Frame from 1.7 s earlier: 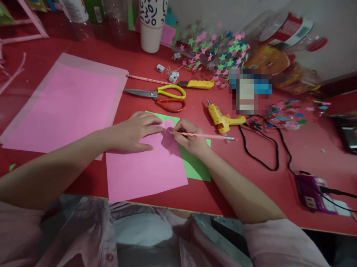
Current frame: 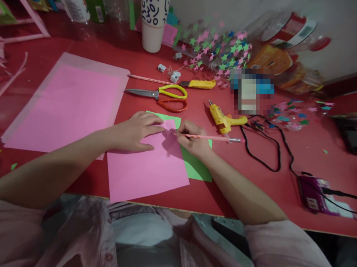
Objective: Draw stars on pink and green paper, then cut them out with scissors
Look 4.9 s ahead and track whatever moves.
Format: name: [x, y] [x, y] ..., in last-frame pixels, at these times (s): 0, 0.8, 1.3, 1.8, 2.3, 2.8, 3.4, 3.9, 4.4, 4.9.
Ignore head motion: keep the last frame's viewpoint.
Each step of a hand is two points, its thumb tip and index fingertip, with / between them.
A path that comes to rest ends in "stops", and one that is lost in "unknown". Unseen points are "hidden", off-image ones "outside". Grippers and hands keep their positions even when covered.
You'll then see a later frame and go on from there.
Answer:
pink pencil with eraser: [206, 137] [206, 137] [185, 153] [230, 138] [191, 144] [192, 147] [191, 147] [190, 146] [189, 146] [195, 147]
small pink paper sheet: [146, 161] [149, 160] [158, 154] [179, 147] stops
left hand: [154, 145]/[164, 132] [157, 146]/[168, 126] [148, 129]/[159, 113] [157, 151]/[167, 123] [152, 142]/[158, 126] [154, 142]/[158, 123] [152, 138]/[158, 122] [152, 138]/[158, 122] stops
right hand: [177, 134]/[181, 136] [183, 120]/[181, 119] [166, 141]/[163, 133] [196, 112]/[187, 118] [162, 140]/[164, 139] [163, 145]/[162, 145] [162, 145]/[164, 146] [161, 142]/[164, 143] [161, 139]/[165, 141] [165, 143]/[170, 144]

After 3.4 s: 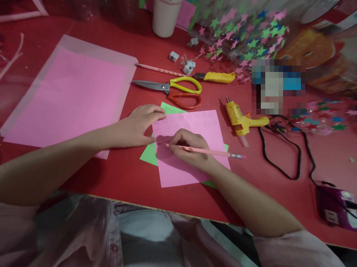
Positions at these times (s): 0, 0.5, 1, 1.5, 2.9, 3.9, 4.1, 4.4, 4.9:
pink pencil with eraser: [204, 151] [203, 150] [202, 149] [209, 152] [198, 157] [207, 156] [206, 158] [204, 161] [201, 163]
right hand: [171, 146]/[174, 148] [170, 142]/[174, 144] [171, 139]/[175, 142] [174, 144]/[180, 146] [167, 145]/[171, 147] [174, 143]/[179, 145] [173, 146]/[177, 147] [171, 150]/[173, 151] [169, 151]/[171, 152]

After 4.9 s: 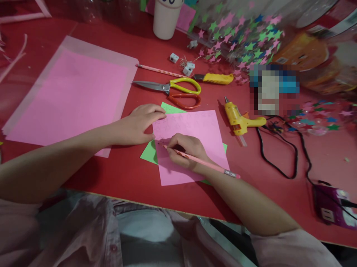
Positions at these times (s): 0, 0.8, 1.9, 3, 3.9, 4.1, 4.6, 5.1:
pink pencil with eraser: [201, 162] [210, 144] [210, 143] [215, 145] [207, 149] [209, 149] [214, 148] [212, 152]
right hand: [169, 150]/[171, 151] [177, 141]/[180, 143] [178, 135]/[183, 136] [181, 141]/[185, 142] [174, 139]/[179, 141] [176, 139]/[182, 141] [181, 138]/[187, 140] [177, 141]/[183, 144]

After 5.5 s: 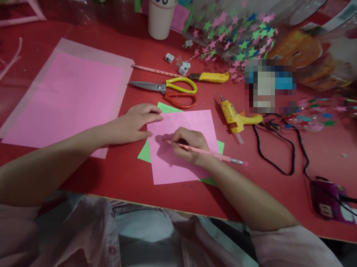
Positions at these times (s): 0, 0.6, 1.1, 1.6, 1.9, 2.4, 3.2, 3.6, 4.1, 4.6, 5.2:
pink pencil with eraser: [206, 153] [229, 128] [216, 138] [209, 140] [208, 139] [209, 139] [215, 139] [216, 140] [207, 143] [208, 145] [214, 142]
small pink paper sheet: [184, 145] [181, 146] [176, 145] stops
left hand: [154, 132]/[163, 122] [149, 131]/[163, 121] [153, 140]/[165, 125] [152, 142]/[163, 130] stops
right hand: [174, 145]/[176, 146] [190, 117]/[192, 128] [178, 135]/[183, 135] [177, 137]/[181, 138] [177, 137]/[180, 138] [177, 131]/[182, 134] [181, 136]/[186, 136] [181, 137]/[185, 137] [174, 137]/[178, 138] [175, 136]/[181, 137] [179, 133]/[187, 135]

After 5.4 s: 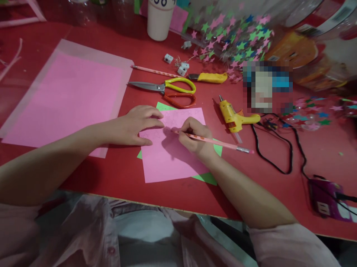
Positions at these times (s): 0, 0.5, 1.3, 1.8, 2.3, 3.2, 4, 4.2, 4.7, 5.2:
pink pencil with eraser: [213, 142] [208, 146] [223, 128] [207, 140] [206, 140] [209, 138] [212, 137] [213, 137] [207, 140] [202, 143]
small pink paper sheet: [175, 145] [175, 145] [170, 146] [162, 146] stops
right hand: [179, 133]/[186, 135] [175, 139]/[181, 140] [184, 121]/[189, 127] [176, 138]/[178, 139] [173, 137]/[176, 139] [174, 132]/[181, 135] [177, 137]/[184, 138] [178, 137]/[183, 138] [174, 136]/[179, 138] [170, 136]/[174, 138]

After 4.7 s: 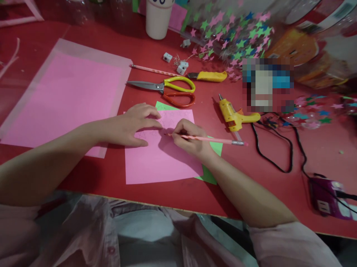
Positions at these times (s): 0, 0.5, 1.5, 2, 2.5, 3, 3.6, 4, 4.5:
pink pencil with eraser: [207, 139] [201, 142] [211, 143] [207, 146] [203, 149] [225, 128] [214, 141] [208, 139] [208, 138]
small pink paper sheet: [161, 145] [161, 145] [161, 145] [161, 145] [161, 145] [160, 146] [156, 146] stops
right hand: [174, 135]/[178, 137] [169, 135]/[174, 137] [177, 134]/[182, 136] [174, 137]/[180, 139] [171, 141]/[174, 143] [186, 118]/[189, 126] [177, 134]/[181, 135] [175, 135]/[179, 138] [176, 132]/[181, 135]

